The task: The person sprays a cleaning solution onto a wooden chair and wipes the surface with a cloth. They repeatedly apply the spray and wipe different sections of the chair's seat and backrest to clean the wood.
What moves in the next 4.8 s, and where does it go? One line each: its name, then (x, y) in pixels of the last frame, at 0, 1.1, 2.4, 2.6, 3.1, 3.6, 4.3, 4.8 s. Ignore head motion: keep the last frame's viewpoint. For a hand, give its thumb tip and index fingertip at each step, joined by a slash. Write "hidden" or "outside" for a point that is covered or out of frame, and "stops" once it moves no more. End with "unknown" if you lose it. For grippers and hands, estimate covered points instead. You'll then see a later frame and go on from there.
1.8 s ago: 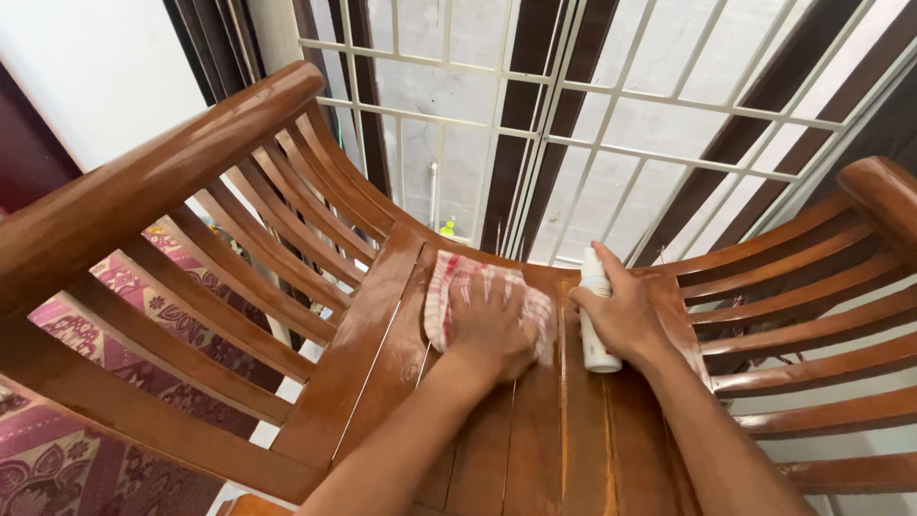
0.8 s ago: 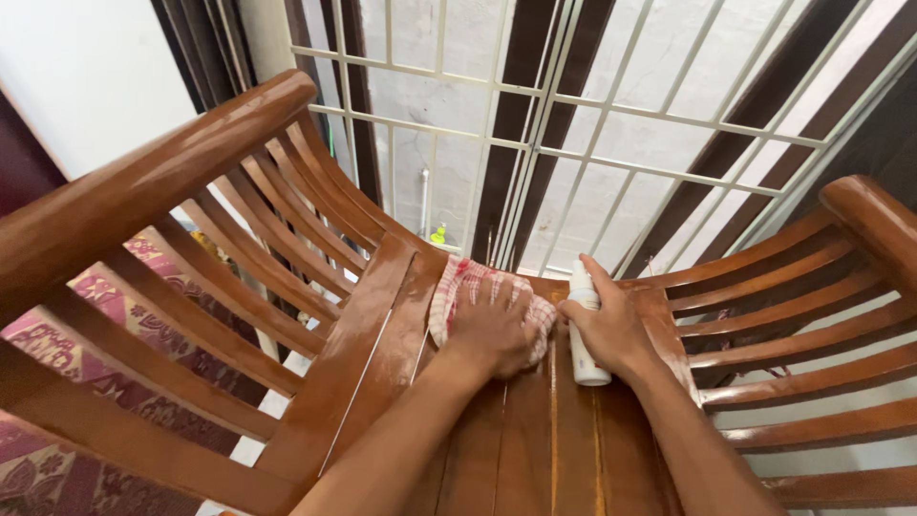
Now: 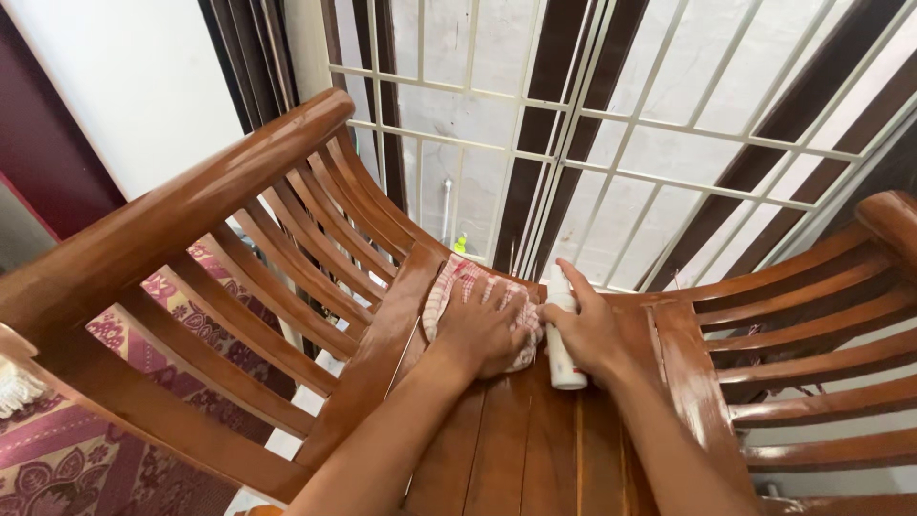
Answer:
red and white checked cloth: (481, 307) (436, 274) (458, 287) (445, 280) (443, 296) (425, 299) (432, 288) (464, 289)
left hand: (525, 331)/(519, 289) (478, 295)/(467, 259) (500, 307)/(490, 270) (487, 300)/(476, 264) (485, 319)/(474, 280) (469, 329)/(458, 288) (473, 315)/(465, 273) (505, 302)/(496, 267)
right hand: (543, 312)/(557, 260) (536, 315)/(550, 263) (535, 315)/(550, 262) (537, 319)/(551, 265) (535, 314)/(553, 278) (527, 315)/(546, 266) (537, 326)/(548, 259) (531, 329)/(545, 269)

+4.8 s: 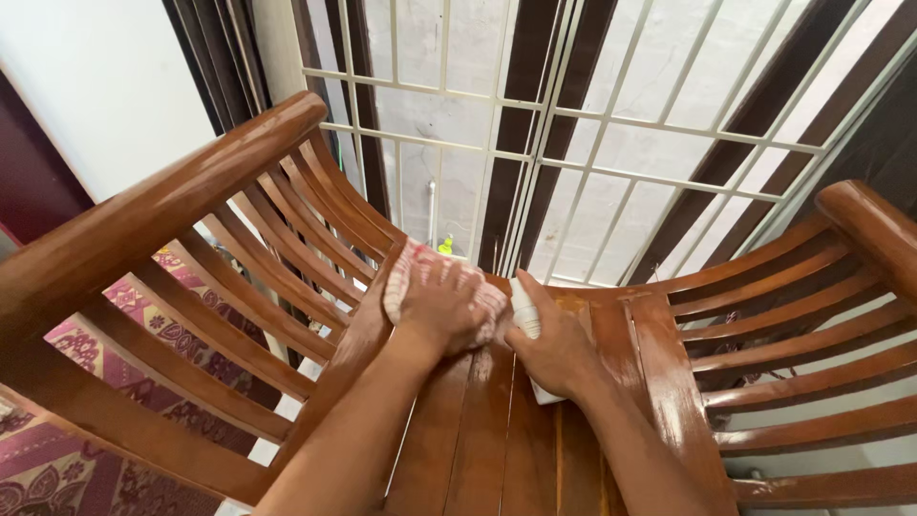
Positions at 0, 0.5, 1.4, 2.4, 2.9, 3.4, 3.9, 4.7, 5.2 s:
red and white checked cloth: (446, 292) (424, 319) (440, 314) (409, 301) (424, 336) (396, 332) (422, 323) (427, 326) (415, 402)
white spray bottle: (534, 341) (531, 344) (526, 349) (515, 358) (516, 355) (516, 354) (514, 358) (520, 354) (525, 351)
left hand: (486, 305)/(477, 269) (471, 345)/(460, 299) (484, 332)/(475, 293) (451, 320)/(437, 278) (469, 362)/(458, 315) (444, 359)/(429, 308) (464, 341)/(436, 293) (468, 345)/(447, 297) (462, 424)/(436, 359)
right hand: (511, 332)/(524, 271) (510, 332)/(520, 273) (498, 337)/(510, 276) (489, 348)/(491, 281) (491, 346)/(495, 279) (493, 348)/(494, 282) (489, 350)/(493, 284) (492, 344)/(497, 281) (498, 342)/(501, 280)

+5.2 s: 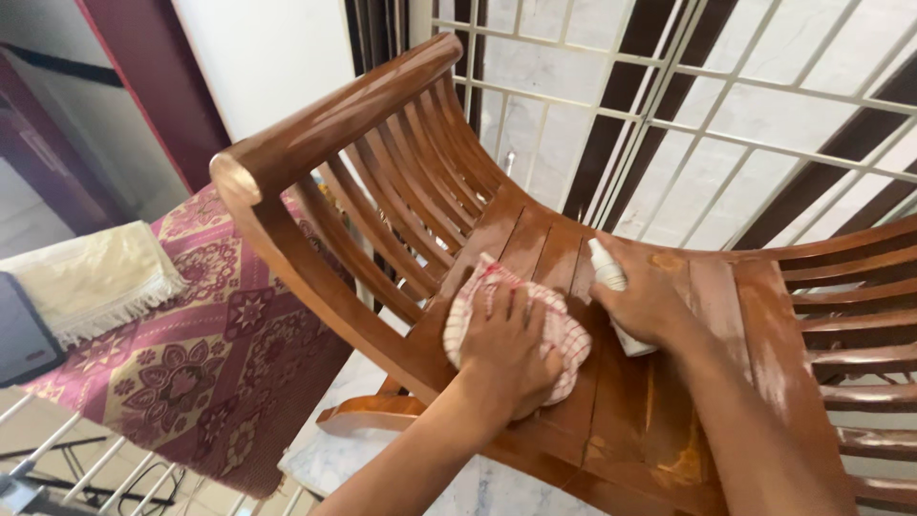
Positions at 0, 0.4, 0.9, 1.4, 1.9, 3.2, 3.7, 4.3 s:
red and white checked cloth: (514, 327) (501, 274) (498, 328) (478, 298) (513, 324) (450, 346) (476, 319) (502, 362)
white spray bottle: (619, 297) (620, 298) (621, 294) (631, 341) (631, 362) (627, 362) (627, 359) (630, 366)
left hand: (558, 350)/(536, 294) (541, 294)/(527, 243) (540, 357)/(519, 301) (519, 329)/(499, 272) (551, 352)/(536, 298) (500, 373)/(480, 317) (520, 338)/(505, 290) (547, 387)/(529, 335)
right hand: (594, 286)/(601, 230) (597, 289)/(602, 231) (601, 288)/(609, 225) (602, 321)/(622, 253) (610, 345)/(627, 283) (609, 344)/(626, 283) (608, 343)/(627, 279) (613, 346)/(637, 284)

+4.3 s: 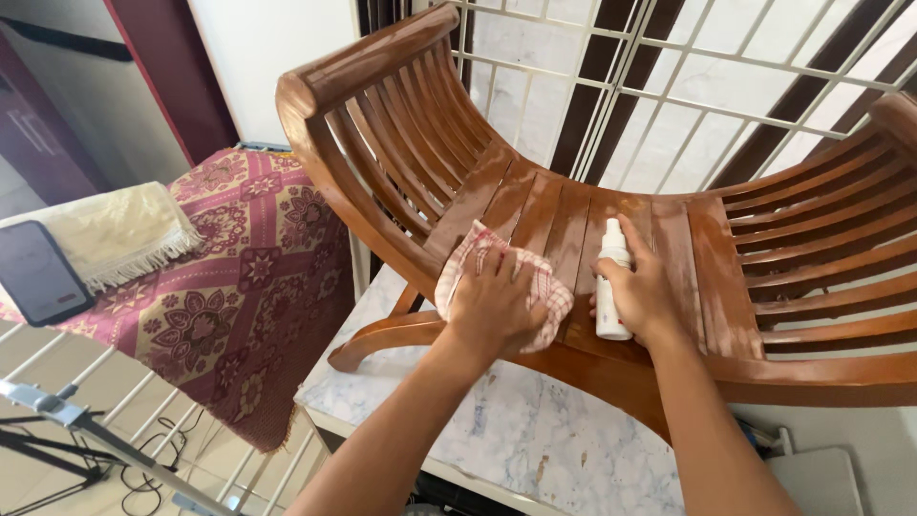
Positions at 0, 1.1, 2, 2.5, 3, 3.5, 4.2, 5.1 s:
red and white checked cloth: (502, 287) (482, 252) (455, 245) (493, 249) (488, 283) (496, 256) (514, 265) (519, 291)
white spray bottle: (613, 282) (623, 281) (618, 280) (621, 279) (621, 280) (636, 294) (652, 300) (651, 301)
left hand: (542, 304)/(525, 264) (516, 269)/(502, 232) (490, 266)/(479, 226) (528, 264)/(517, 228) (530, 305)/(518, 263) (533, 275)/(521, 240) (547, 279)/(537, 245) (557, 308)/(543, 266)
right hand: (599, 264)/(618, 214) (607, 264)/(636, 216) (603, 263)/(630, 212) (606, 262)/(630, 213) (606, 263)/(632, 215) (621, 278)/(639, 226) (631, 281)/(656, 229) (631, 282)/(655, 230)

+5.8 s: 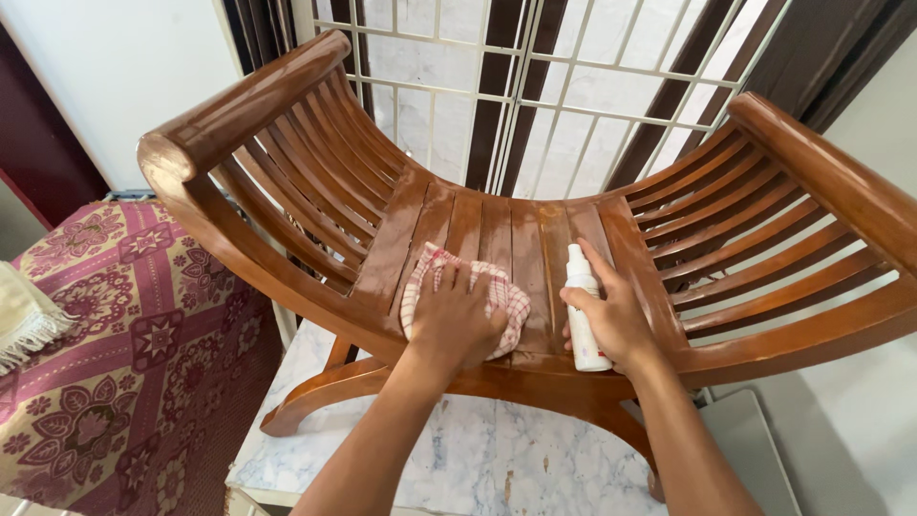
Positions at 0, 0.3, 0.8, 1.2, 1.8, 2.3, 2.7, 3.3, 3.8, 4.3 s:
red and white checked cloth: (463, 301) (469, 328) (471, 290) (485, 326) (472, 316) (485, 277) (483, 302) (481, 275) (493, 256) (496, 285)
white spray bottle: (585, 310) (583, 311) (586, 312) (586, 312) (590, 309) (583, 318) (567, 290) (568, 278) stops
left hand: (501, 311)/(480, 273) (512, 343)/(488, 299) (508, 299)/(486, 259) (529, 336)/(500, 291) (513, 327)/(488, 282) (521, 289)/(500, 255) (521, 312)/(500, 270) (521, 283)/(497, 247) (532, 261)/(514, 230) (532, 296)/(517, 259)
right hand: (563, 295)/(577, 240) (562, 295)/(575, 242) (565, 297)/(578, 242) (564, 297)/(577, 241) (570, 293)/(586, 242) (562, 303)/(574, 253) (544, 276)/(547, 225) (550, 265)/(550, 227) stops

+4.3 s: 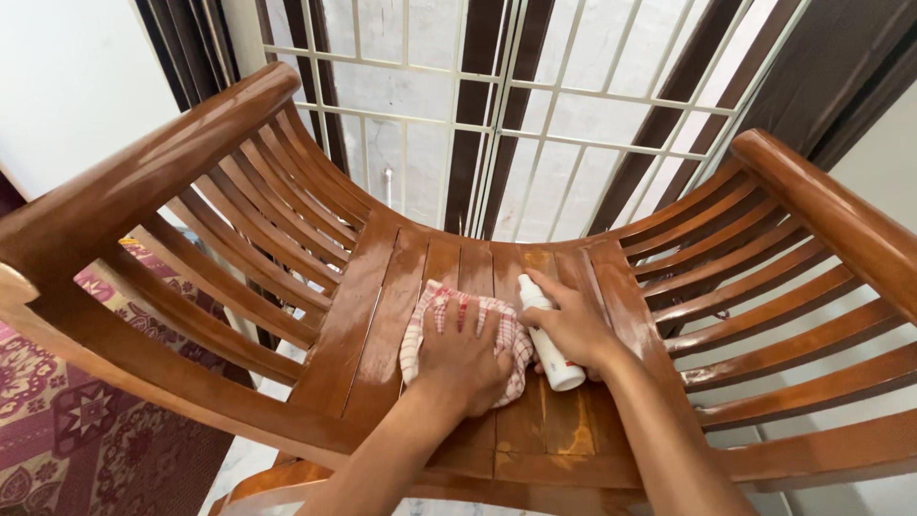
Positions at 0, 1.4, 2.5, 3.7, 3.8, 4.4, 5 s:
red and white checked cloth: (464, 340) (440, 302) (474, 304) (462, 283) (463, 295) (498, 286) (544, 309)
white spray bottle: (547, 334) (555, 320) (556, 322) (572, 325) (581, 328) (630, 324) (632, 326)
left hand: (503, 354)/(489, 308) (479, 313)/(462, 275) (514, 315)/(496, 277) (498, 294)/(481, 258) (499, 306)/(484, 268) (535, 291)/(518, 257) (588, 315)/(567, 276)
right hand: (527, 319)/(528, 272) (533, 307)/(537, 256) (534, 307)/(535, 255) (549, 310)/(556, 257) (556, 316)/(562, 261) (604, 310)/(613, 249) (604, 312)/(613, 251)

